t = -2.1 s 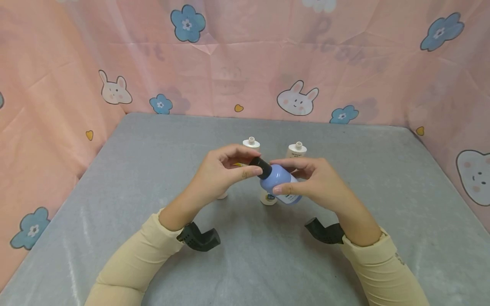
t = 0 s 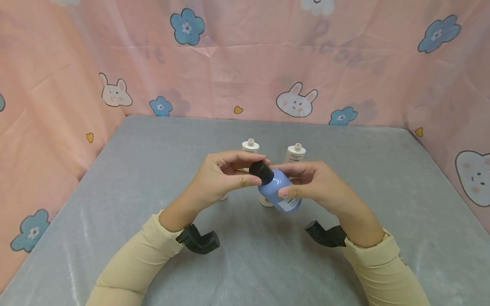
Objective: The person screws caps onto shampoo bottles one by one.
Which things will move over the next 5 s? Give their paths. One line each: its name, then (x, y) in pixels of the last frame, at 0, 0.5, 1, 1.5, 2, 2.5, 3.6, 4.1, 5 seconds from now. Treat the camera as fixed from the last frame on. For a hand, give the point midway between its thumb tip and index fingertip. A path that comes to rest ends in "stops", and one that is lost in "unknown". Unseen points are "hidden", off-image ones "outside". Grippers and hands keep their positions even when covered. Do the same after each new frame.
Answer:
blue shampoo bottle: (279, 190) (284, 200) hidden (220, 140) (202, 149) (198, 156) (195, 153) stops
black bottle cap: (261, 172) (262, 171) (243, 135) (209, 119) (195, 131) (192, 140) stops
white shampoo bottle with blue label: (250, 148) (250, 148) (250, 148) (250, 148) (250, 148) (250, 148) (250, 148) (252, 156) (270, 129)
gold bottle cap: hidden hidden (234, 168) (234, 168) (234, 168) (234, 168) (234, 168) (234, 168) (223, 131)
left hand: (270, 171) (269, 166) (248, 132) (220, 117) (206, 129) (202, 138) (244, 162) (243, 167) (233, 131)
right hand: (279, 180) (275, 180) (282, 162) (286, 148) (277, 148) (275, 150) (261, 151) (257, 154) (280, 128)

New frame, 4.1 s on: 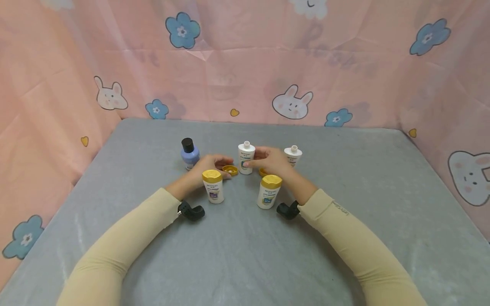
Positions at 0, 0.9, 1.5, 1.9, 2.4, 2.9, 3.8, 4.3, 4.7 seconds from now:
white shampoo bottle with blue label: (247, 159) (263, 134) (284, 148) (282, 170) (274, 186) (270, 195) stops
gold bottle cap: (230, 171) (219, 134) (236, 147) (240, 155) (244, 162) (251, 176) stops
left hand: (239, 169) (229, 134) (246, 148) (244, 154) (252, 161) (257, 173) (254, 168) (261, 175) (262, 176)
right hand: (253, 156) (276, 130) (295, 142) (287, 162) (275, 179) (269, 191) stops

